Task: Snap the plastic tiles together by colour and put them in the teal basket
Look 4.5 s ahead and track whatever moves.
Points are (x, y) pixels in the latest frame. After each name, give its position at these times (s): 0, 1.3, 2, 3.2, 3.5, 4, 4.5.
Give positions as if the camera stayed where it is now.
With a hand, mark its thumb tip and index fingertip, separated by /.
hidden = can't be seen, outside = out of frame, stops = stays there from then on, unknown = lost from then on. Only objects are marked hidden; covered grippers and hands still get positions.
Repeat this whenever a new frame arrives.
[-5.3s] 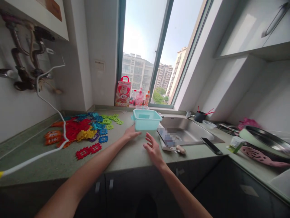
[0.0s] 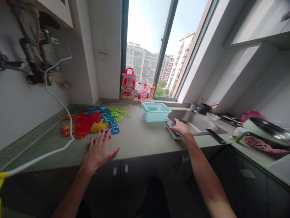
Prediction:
blue plastic tile stack: (115, 130) (130, 124) (130, 121) (129, 123) (126, 125) stops
blue plastic tile: (113, 124) (116, 121) (121, 125) (122, 127) hidden hidden hidden
left hand: (118, 145)/(111, 130) (121, 120)/(119, 118) (124, 127)/(126, 123) (122, 131)/(122, 125) stops
right hand: (172, 127)/(178, 119) (132, 127)/(129, 123) (132, 124)/(130, 119) (130, 126)/(128, 122) (129, 128)/(126, 123) (127, 130)/(124, 126) (127, 130)/(123, 123)

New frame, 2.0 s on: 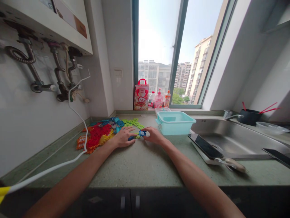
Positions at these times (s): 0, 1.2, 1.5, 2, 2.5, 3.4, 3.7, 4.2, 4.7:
blue plastic tile stack: (142, 133) (140, 136) (138, 138) (136, 140) (136, 140) (139, 139) (139, 138) (167, 114) hidden
left hand: (135, 140)/(137, 136) (132, 145)/(132, 139) (132, 145)/(133, 140) (133, 145)/(133, 140) (132, 144)/(133, 139) (116, 126)/(109, 125) (124, 129)/(121, 126) (126, 132)/(123, 128) (131, 136)/(128, 132)
right hand: (144, 137)/(141, 132) (141, 140)/(138, 135) (140, 142)/(136, 137) (138, 144)/(135, 140) (137, 145)/(133, 136) (141, 142)/(138, 138) (141, 142)/(138, 138) (166, 117)/(167, 113) (165, 119)/(169, 121)

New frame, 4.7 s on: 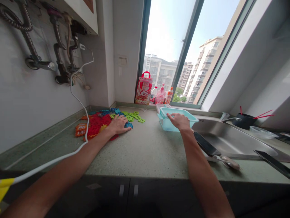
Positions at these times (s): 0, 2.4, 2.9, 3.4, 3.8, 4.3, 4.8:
blue plastic tile stack: hidden (134, 135) (134, 134) (134, 135) (142, 128) (142, 127) (142, 132)
blue plastic tile: hidden (132, 126) (132, 126) (132, 126) (133, 126) (142, 134) hidden
right hand: (167, 114)/(170, 117) (138, 138)/(134, 132) (137, 137)/(134, 132) (134, 138)/(134, 135) (141, 130)/(142, 127) (143, 128)/(141, 127) (140, 136)/(139, 132)

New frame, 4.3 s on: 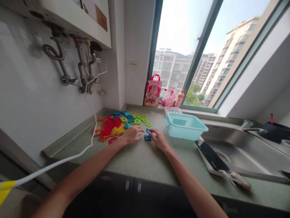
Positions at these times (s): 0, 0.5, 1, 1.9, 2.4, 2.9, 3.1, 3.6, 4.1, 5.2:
blue plastic tile stack: (148, 131) (148, 136) (154, 129) (144, 136) (146, 136) (153, 128) (149, 131) (146, 134) (147, 136) (148, 136)
blue plastic tile: hidden (132, 118) (143, 137) hidden hidden hidden hidden hidden hidden hidden
blue plastic tile: hidden hidden hidden (121, 114) (124, 109) (145, 137) (145, 138) hidden hidden hidden
left hand: (141, 135)/(144, 133) (131, 122)/(131, 119) (143, 139)/(144, 135) (122, 115)/(123, 114) (124, 110)/(122, 109) (142, 140)/(143, 139) (142, 141)/(145, 139) (139, 131)/(141, 124) (139, 132)/(137, 129) (120, 118)/(118, 117)
right hand: (149, 133)/(148, 131) (146, 140)/(146, 135) (152, 131)/(152, 129) (143, 141)/(144, 136) (147, 141)/(146, 136) (154, 132)/(153, 129) (150, 135)/(149, 132) (147, 137)/(147, 134) stops

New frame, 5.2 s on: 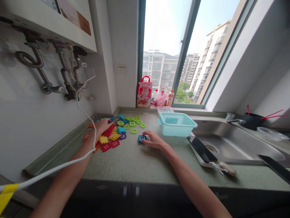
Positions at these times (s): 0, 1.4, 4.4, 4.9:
right hand: (142, 141)/(142, 138) (167, 126)/(167, 125) (149, 132)/(140, 129) (151, 135)/(146, 134)

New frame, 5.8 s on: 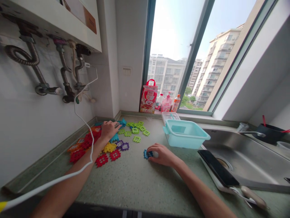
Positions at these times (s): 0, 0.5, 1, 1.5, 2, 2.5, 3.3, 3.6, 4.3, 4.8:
blue plastic tile stack: (148, 154) (149, 153) (149, 153) (149, 153) (153, 143) (144, 155) (145, 152) (146, 152) (146, 151) (155, 141)
blue plastic tile: hidden hidden hidden (119, 131) (140, 151) hidden hidden hidden hidden hidden
blue plastic tile: hidden hidden hidden hidden (121, 125) (125, 126) (133, 123) (134, 125) (134, 125) (144, 151)
left hand: (121, 125)/(118, 124) (119, 128)/(120, 124) (118, 129)/(121, 128) (121, 132)/(119, 130) (142, 158)/(144, 147) (125, 127)/(126, 126) (133, 126)/(132, 123) (133, 127)/(135, 126) (134, 128)/(134, 125) (142, 153)/(144, 146)
right hand: (150, 159)/(146, 154) (151, 158)/(147, 153) (150, 158)/(147, 153) (151, 158)/(147, 153) (153, 146)/(152, 141) (143, 159)/(142, 153) (146, 161)/(142, 155) (146, 161)/(143, 155) (146, 161)/(143, 155) (154, 145)/(152, 140)

